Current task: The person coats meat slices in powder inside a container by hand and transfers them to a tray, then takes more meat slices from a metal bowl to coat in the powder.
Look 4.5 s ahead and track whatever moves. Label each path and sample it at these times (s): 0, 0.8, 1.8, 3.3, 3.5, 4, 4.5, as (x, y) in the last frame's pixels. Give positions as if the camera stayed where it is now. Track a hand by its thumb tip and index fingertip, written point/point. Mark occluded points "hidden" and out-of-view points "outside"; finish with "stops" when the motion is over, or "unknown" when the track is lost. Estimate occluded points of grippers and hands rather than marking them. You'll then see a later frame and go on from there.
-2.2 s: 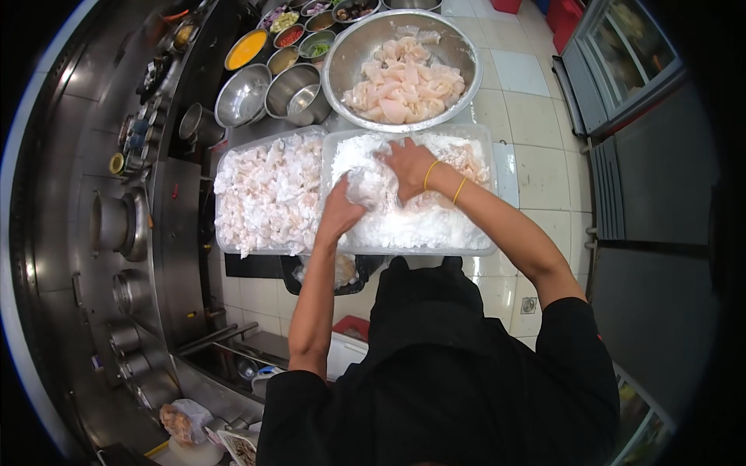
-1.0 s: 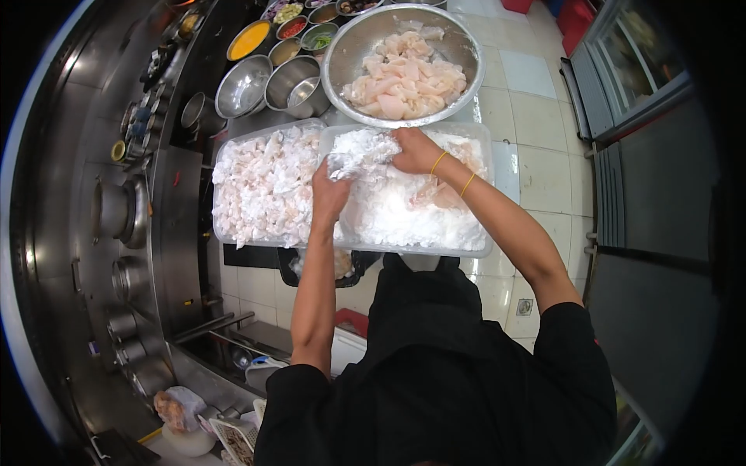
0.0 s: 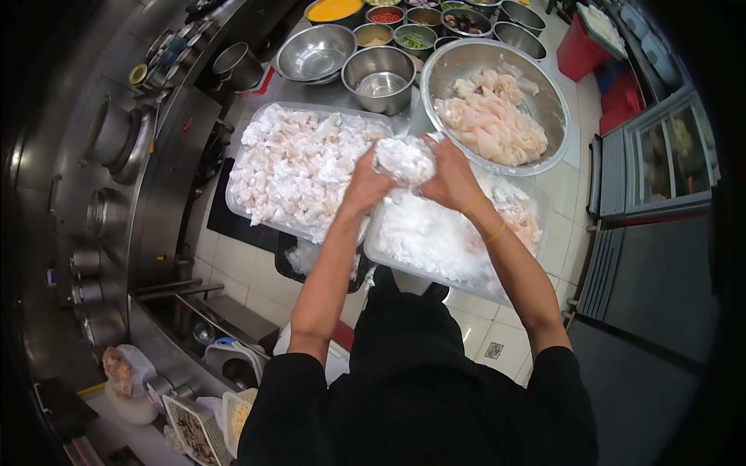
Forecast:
bunch of pale meat slices: (404, 160) (324, 123) hidden hidden hidden hidden hidden
bunch of pale meat slices: (513, 219) (513, 219) (513, 219) (479, 217) (471, 218) (464, 206) (464, 198)
left hand: (408, 179)/(402, 145) (309, 122)/(308, 107) (315, 122)/(321, 106) (468, 215)/(466, 194) (458, 220)/(455, 189) (451, 227)/(431, 179) (447, 207)/(441, 178)
right hand: (417, 184)/(419, 138) (342, 138)/(339, 113) (478, 180)/(474, 163) (504, 253)/(514, 215) (500, 269)/(509, 225) (476, 243)/(506, 197) (508, 224)/(517, 198)

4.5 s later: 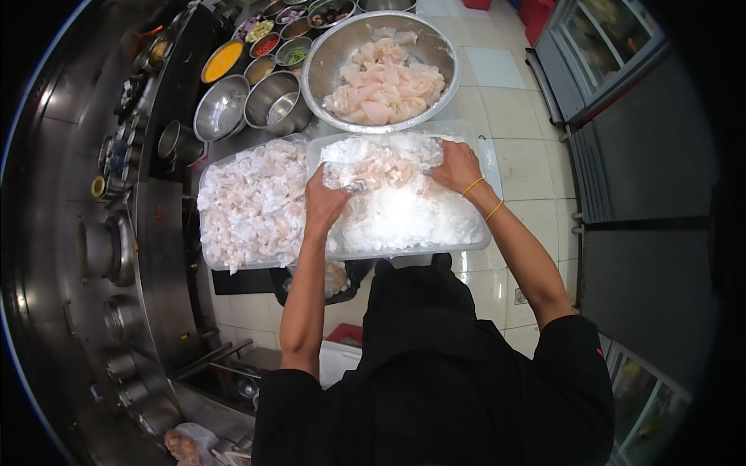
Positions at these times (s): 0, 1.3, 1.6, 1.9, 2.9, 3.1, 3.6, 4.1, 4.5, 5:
bunch of pale meat slices: (382, 169) (378, 165) (392, 184) (392, 175) (397, 175) (403, 175) (375, 167) (369, 171) (379, 187) (391, 172)
left hand: (360, 186)/(345, 164) (364, 175)/(360, 158) (364, 200)/(347, 175) (391, 203)/(363, 167) (353, 193)/(341, 168) (378, 213)/(351, 173) (356, 183)/(346, 161) (367, 186)/(351, 161) (368, 210)/(346, 175) (370, 193)/(349, 167)
right hand: (433, 171)/(433, 144) (404, 178)/(408, 153) (427, 182)/(427, 153) (405, 194)/(399, 150) (433, 169)/(427, 147) (439, 179)/(421, 140) (410, 174)/(403, 153) (392, 186)/(376, 154) (414, 182)/(396, 152) (436, 179)/(422, 149)

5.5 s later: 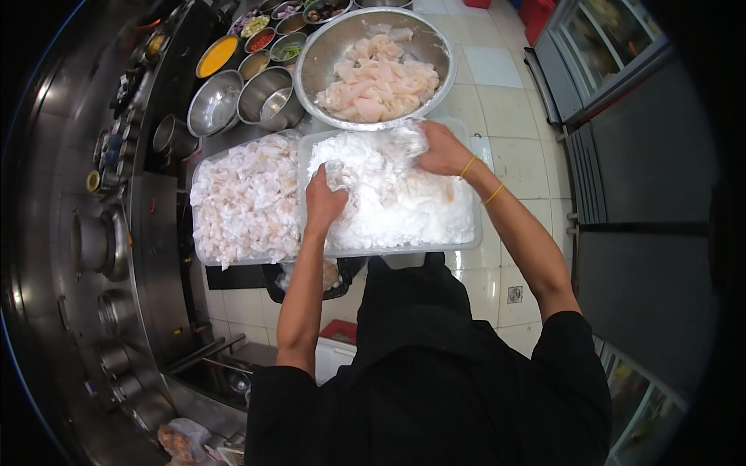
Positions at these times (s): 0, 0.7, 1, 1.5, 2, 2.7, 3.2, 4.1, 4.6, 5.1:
bunch of pale meat slices: (375, 165) (374, 173) (367, 176) (369, 171) (271, 165) (197, 214) (197, 223) hidden hidden hidden
small handful of powdered meat slices: hidden hidden hidden hidden hidden hidden hidden (377, 186) (384, 165) (366, 176)
left hand: (339, 189)/(325, 164) (368, 187)/(354, 158) (348, 196)/(328, 167) (349, 186)/(336, 162) (260, 194)/(248, 179) (201, 235)/(190, 227) (202, 259)/(192, 252) (222, 221)/(217, 209) (366, 189)/(353, 157) (358, 204)/(339, 173)
right hand: (410, 163)/(405, 135) (402, 191)/(389, 149) (406, 185)/(400, 142) (406, 182)/(400, 150) (297, 158)/(290, 134) (201, 206)/(198, 194) (194, 204)/(201, 193) (385, 150)/(386, 126) (395, 179)/(396, 149) (386, 176)/(376, 157)

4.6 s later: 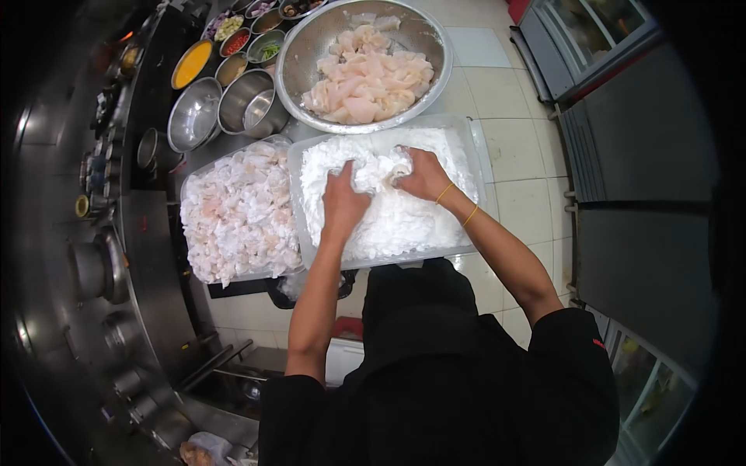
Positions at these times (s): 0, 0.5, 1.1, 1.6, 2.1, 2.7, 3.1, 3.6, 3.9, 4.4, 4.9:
small handful of powdered meat slices: (382, 170) (364, 183) (365, 177) (253, 211) (235, 239) hidden hidden hidden hidden hidden hidden
bunch of pale pink meat slices: (368, 85) (368, 85) (368, 85) (368, 85) (368, 85) (368, 85) (368, 85) (368, 88) (368, 91) (364, 89) (352, 75)
left hand: (365, 195)/(348, 162) (357, 212)/(333, 179) (349, 196)/(327, 172) (252, 237)/(244, 230) (288, 245)/(271, 233) (248, 260)/(233, 247) (311, 80)/(308, 65) (324, 60)/(319, 69) (325, 64)/(336, 73) (336, 55)/(354, 56) (330, 43)/(348, 43)
right hand: (395, 183)/(393, 149) (385, 180)/(372, 160) (397, 179)/(391, 160) (290, 190)/(280, 172) (245, 231)/(243, 215) (283, 153)/(282, 131) (374, 36)/(378, 27) (371, 50)/(385, 47) (366, 49)/(385, 59) (364, 49)/(381, 60) (356, 27)/(349, 40)

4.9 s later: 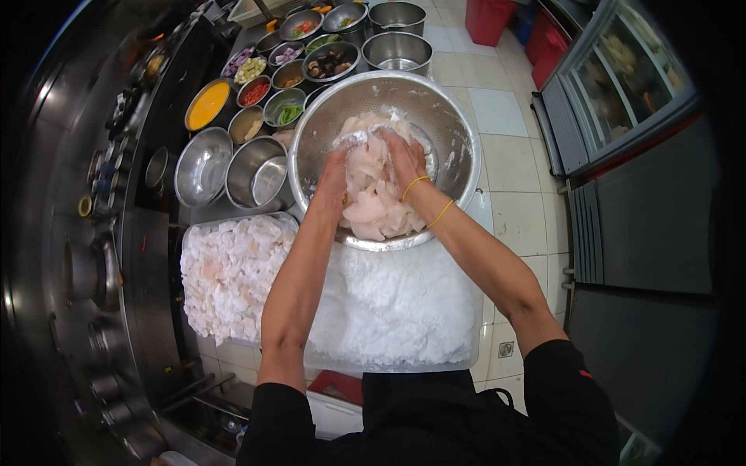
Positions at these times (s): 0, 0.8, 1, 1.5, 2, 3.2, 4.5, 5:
bunch of pale pink meat slices: (371, 177) (387, 290) (393, 301) (383, 302) (377, 288) (365, 303) (337, 296) (348, 287)
left hand: (352, 138)/(371, 137) (377, 304)/(369, 278) (368, 318)/(356, 286) (341, 310)/(340, 271) (369, 285)/(366, 258) (343, 332)/(319, 297) (336, 316)/(322, 290) (349, 305)/(330, 275)
right hand: (384, 128)/(373, 135) (390, 296)/(397, 274) (408, 310)/(425, 282) (416, 308)/(422, 286) (392, 302)/(392, 274) (415, 320)/(400, 284) (372, 296)/(359, 279) (369, 304)/(358, 275)

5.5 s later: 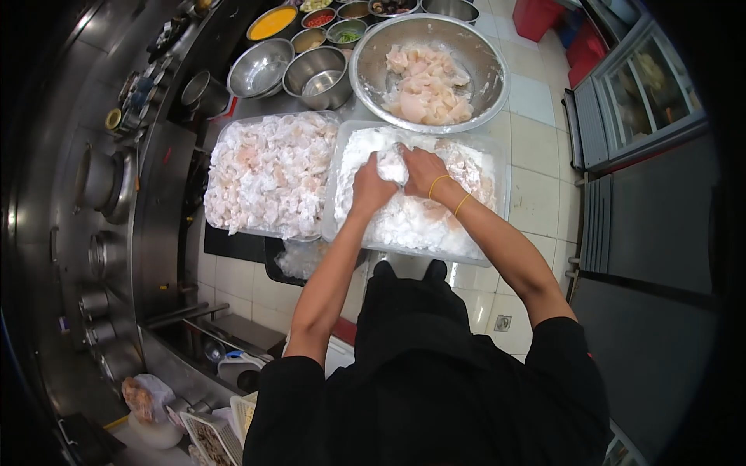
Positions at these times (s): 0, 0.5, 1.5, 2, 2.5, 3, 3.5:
bunch of pale pink meat slices: (392, 168) (386, 175) (380, 172) (382, 174) (379, 172) (385, 167) (383, 152)
left hand: (394, 185)/(379, 155) (382, 195)/(363, 161) (354, 181)/(358, 165) (364, 185)/(359, 169) (386, 189)/(366, 163) (368, 183)/(358, 156) (367, 168)/(366, 151)
right hand: (407, 191)/(402, 151) (405, 194)/(393, 150) (415, 182)/(405, 162) (415, 175)/(408, 156) (396, 197)/(385, 153) (417, 181)/(407, 147) (422, 167)/(415, 151)

